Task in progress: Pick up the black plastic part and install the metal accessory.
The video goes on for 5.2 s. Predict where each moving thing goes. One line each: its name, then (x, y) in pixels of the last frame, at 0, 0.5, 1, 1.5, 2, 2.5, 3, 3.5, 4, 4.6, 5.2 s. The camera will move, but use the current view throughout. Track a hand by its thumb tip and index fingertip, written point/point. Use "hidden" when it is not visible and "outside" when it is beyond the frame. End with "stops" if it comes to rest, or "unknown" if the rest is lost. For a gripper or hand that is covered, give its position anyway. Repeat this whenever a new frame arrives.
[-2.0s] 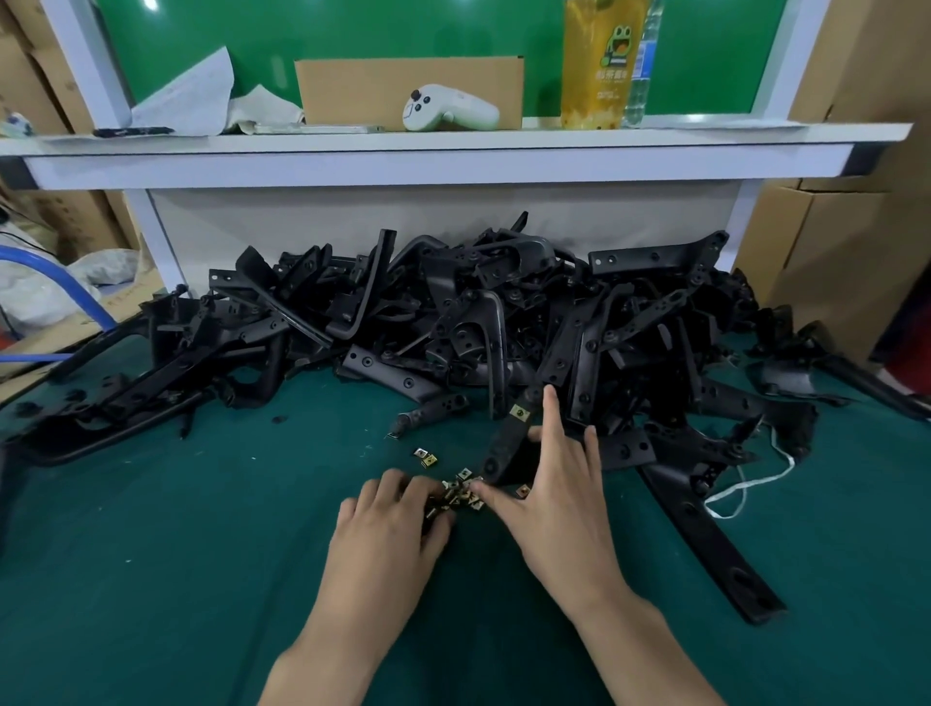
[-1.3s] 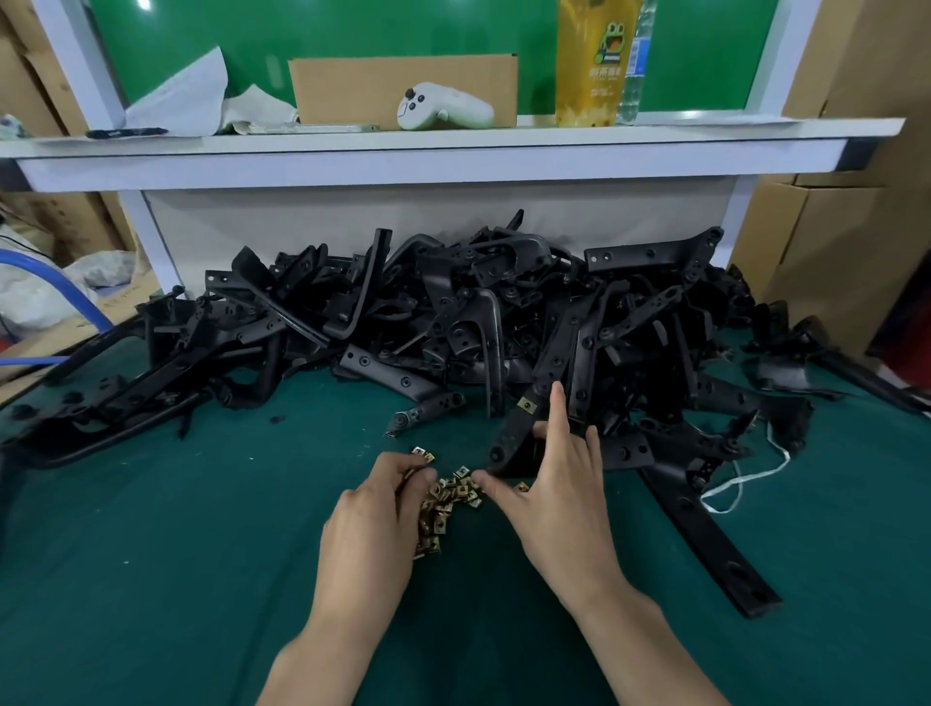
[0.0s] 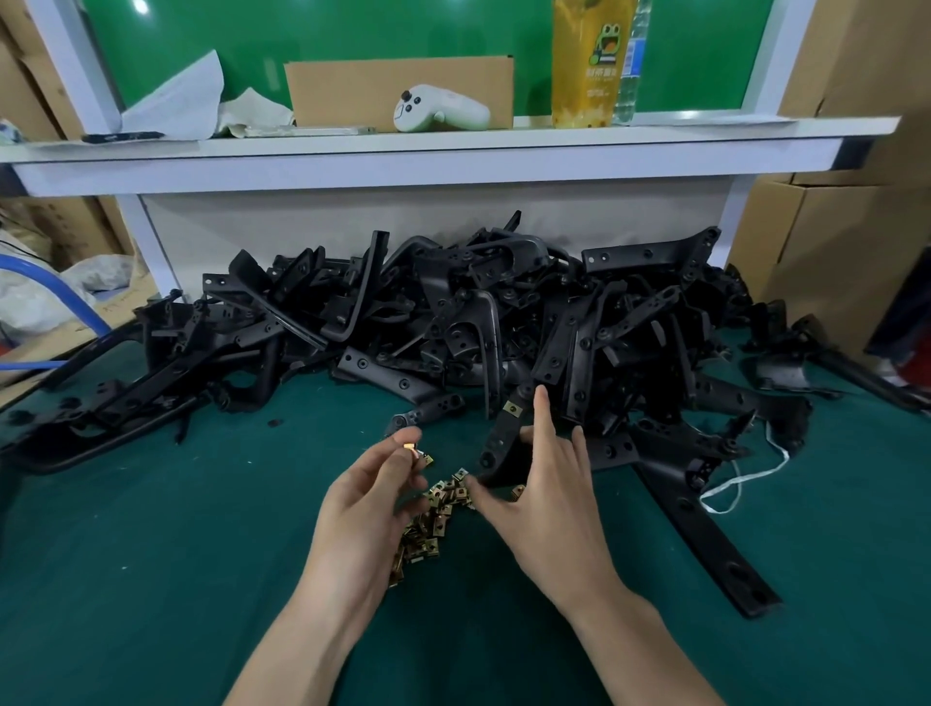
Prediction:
black plastic bracket: (512, 432) (500, 481) (498, 474) (511, 469) (506, 475) (502, 477) (495, 469) (510, 446) (508, 447) (506, 448) (492, 455)
small brass clip: (410, 448) (460, 468) (456, 463) (474, 447) (448, 461) (446, 457) (436, 455) (410, 448) (429, 456) (451, 459) (458, 466)
left hand: (402, 452)/(424, 437) (457, 469)/(462, 462) (450, 471)/(455, 457) (401, 451)/(408, 437) (434, 464)/(451, 440) (435, 455)/(455, 460) (424, 453)/(438, 459) (414, 458)/(430, 443) (427, 460)/(438, 439) (445, 467)/(457, 448) (446, 464)/(459, 453)
right hand: (462, 475)/(545, 380) (470, 490)/(474, 471) (465, 475)/(470, 457) (480, 462)/(483, 457) (460, 490)/(476, 440) (468, 501)/(481, 424) (457, 500)/(500, 399) (452, 490)/(554, 384) (451, 491)/(539, 381) (452, 488)/(541, 381) (443, 505)/(521, 385)

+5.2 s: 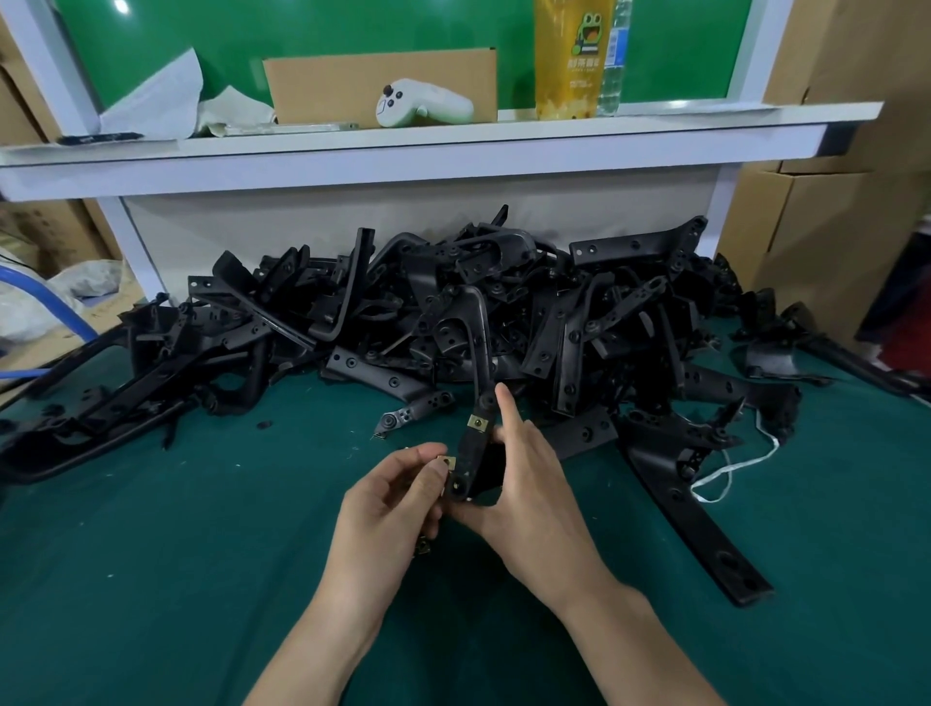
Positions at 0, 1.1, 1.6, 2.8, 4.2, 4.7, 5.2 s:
black plastic bracket: (480, 451) (474, 455) (475, 455) (474, 457) (476, 438) (438, 408) (471, 471)
small brass clip: (447, 463) (446, 470) (450, 473) (453, 473) (435, 446) (431, 459) (428, 441)
left hand: (435, 462)/(446, 450) (435, 464)/(443, 457) (441, 465)/(448, 456) (472, 495)/(452, 489) (438, 464)/(430, 437) (413, 477)/(418, 459) (435, 460)/(425, 430)
right hand: (432, 503)/(508, 380) (434, 506)/(501, 382) (433, 504)/(498, 382) (463, 498)/(490, 393) (461, 450)/(469, 420) (477, 455)/(480, 448) (465, 440)/(482, 386)

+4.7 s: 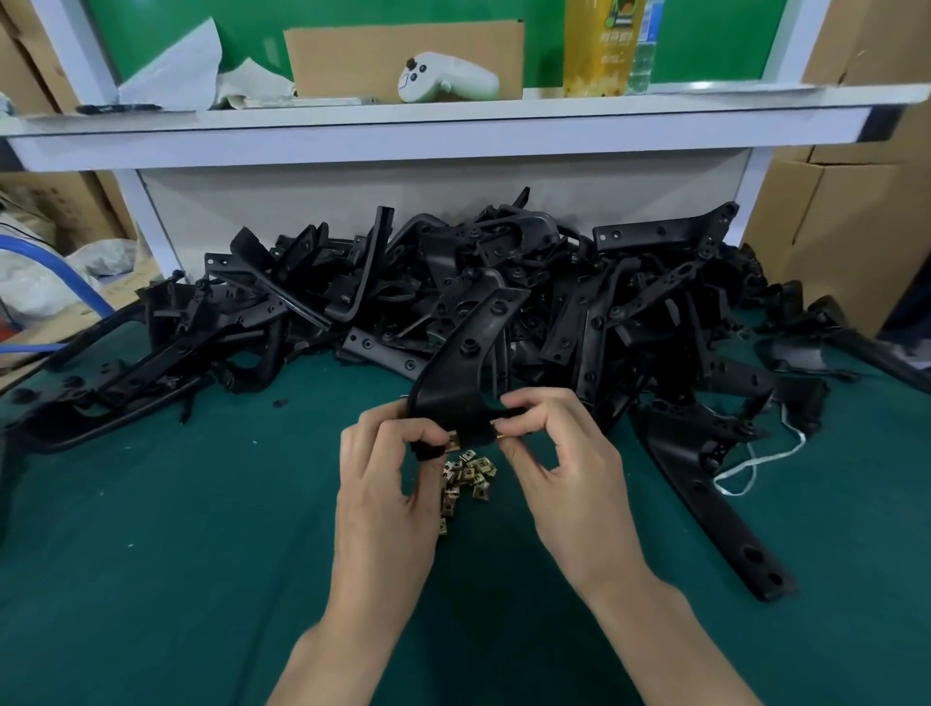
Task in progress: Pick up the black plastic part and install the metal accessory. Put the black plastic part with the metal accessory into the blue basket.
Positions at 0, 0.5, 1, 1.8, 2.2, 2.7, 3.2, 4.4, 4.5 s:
black plastic bracket: (457, 390) (490, 454) (493, 464) (485, 470) (484, 472) (479, 492) (478, 429) hidden hidden
small brass clip: (452, 440) (453, 420) (462, 424) (449, 432) (450, 429) (452, 422) (444, 427) hidden hidden
left hand: (432, 458)/(440, 439) (460, 439)/(449, 409) (475, 454)/(458, 406) (463, 455)/(455, 425) (464, 451)/(453, 420) (463, 449)/(441, 404) (456, 441)/(436, 407) unknown
right hand: (498, 437)/(503, 430) (491, 420)/(509, 366) (493, 432)/(497, 404) (482, 437)/(486, 410) (480, 436)/(492, 404) (480, 432)/(482, 412) (477, 440)/(494, 413) unknown

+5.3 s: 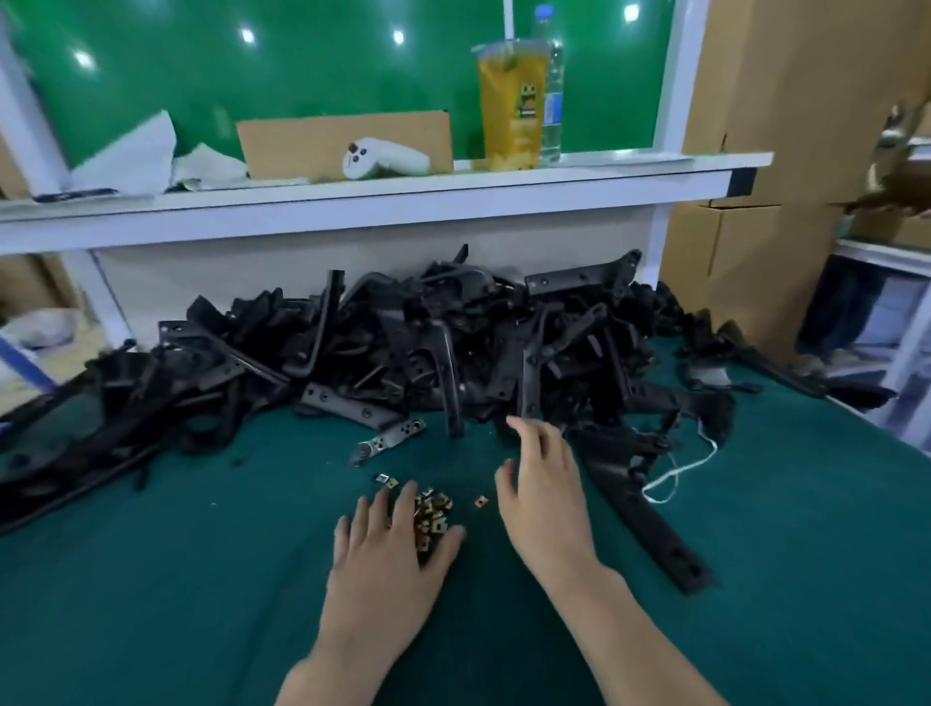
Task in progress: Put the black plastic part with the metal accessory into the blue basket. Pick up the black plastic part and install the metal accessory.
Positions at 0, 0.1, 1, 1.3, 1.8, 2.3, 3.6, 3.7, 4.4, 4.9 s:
black plastic bracket: (531, 370) (531, 370) (530, 361) (526, 359) (599, 345) (539, 408) (524, 404) (500, 407) (461, 492) (464, 482)
small brass clip: hidden hidden hidden hidden (396, 446) (408, 477) (365, 448) (369, 447) (419, 468) (380, 468)
left hand: (456, 518)/(410, 470) (463, 503)/(437, 460) (441, 502)/(449, 493) (438, 493)/(447, 481) (390, 461)/(403, 430) (413, 483)/(417, 477) (362, 459)/(375, 448) (365, 456)/(379, 448) (419, 473)/(429, 472) (372, 468)/(382, 469)
right hand: (504, 459)/(511, 415) (516, 450)/(520, 410) (520, 412)/(525, 386) (526, 395)/(521, 384) (520, 398)/(521, 353) (506, 491)/(483, 461) (527, 424)/(490, 424) (491, 448)/(483, 433) (451, 515)/(464, 469) (462, 488)/(460, 469)

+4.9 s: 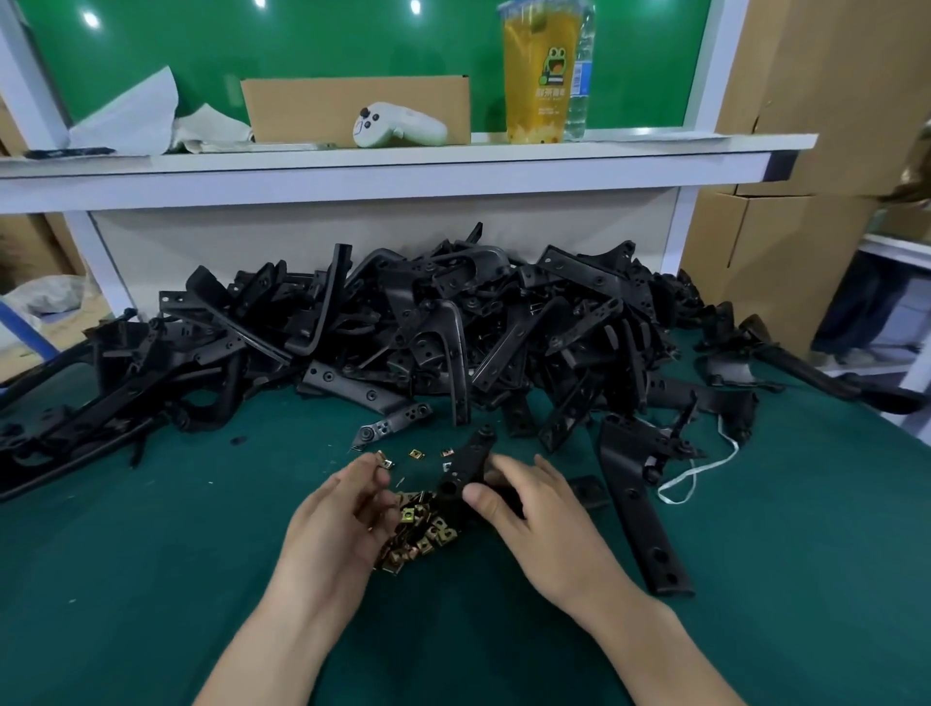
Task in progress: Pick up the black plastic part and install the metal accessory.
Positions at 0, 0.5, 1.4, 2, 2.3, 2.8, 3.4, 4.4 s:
black plastic bracket: (471, 477) (490, 460) (484, 462) (456, 490) (449, 499) (443, 507) (438, 508) (448, 495)
small brass clip: (383, 459) (387, 449) (386, 438) (419, 462) (427, 468) (428, 474) (430, 474) (450, 472)
left hand: (375, 458)/(385, 460) (391, 466)/(386, 443) (385, 449)/(398, 444) (413, 464)/(419, 447) (414, 463)/(427, 450) (415, 466)/(428, 457) (423, 472)/(429, 463) (429, 468)/(446, 452)
right hand: (470, 486)/(468, 462) (497, 462)/(500, 435) (487, 466)/(492, 442) (455, 502)/(461, 469) (439, 521)/(448, 484) (435, 527)/(445, 494) (438, 510)/(442, 520) (441, 503)/(448, 511)

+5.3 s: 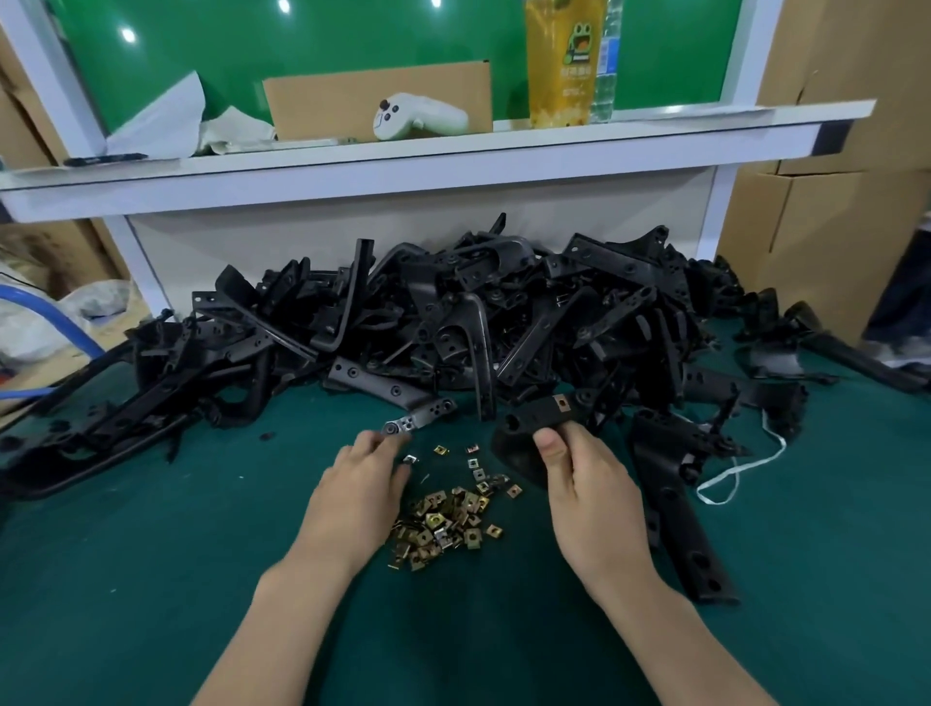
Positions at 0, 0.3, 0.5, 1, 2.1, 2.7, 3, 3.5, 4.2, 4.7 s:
black plastic bracket: (529, 434) (526, 433) (524, 434) (511, 443) (508, 445) (508, 447) (506, 448) (505, 448) (501, 453) (478, 475)
small brass clip: (561, 403) (560, 404) (556, 406) (540, 412) (537, 413) (536, 414) (534, 415) (533, 416) (526, 421) (499, 440)
small brass clip: hidden hidden hidden (419, 454) (384, 454) (388, 442) (393, 439) (412, 444) (415, 442) (434, 464)
left hand: (406, 459)/(404, 429) (411, 457)/(409, 458) (400, 441)/(409, 447) (412, 459)/(432, 441) (400, 458)/(408, 449) (390, 451)/(402, 436) (392, 450)/(406, 433) (411, 460)/(415, 432) (413, 455)/(421, 431) (418, 445)/(443, 471)
right hand: (543, 433)/(547, 470) (545, 434)/(543, 465) (541, 434)/(538, 463) (528, 442)/(529, 470) (525, 445)/(530, 478) (525, 445)/(529, 475) (525, 444)/(525, 475) (523, 447)/(524, 475) (517, 453)/(520, 478) (489, 475)/(490, 483)

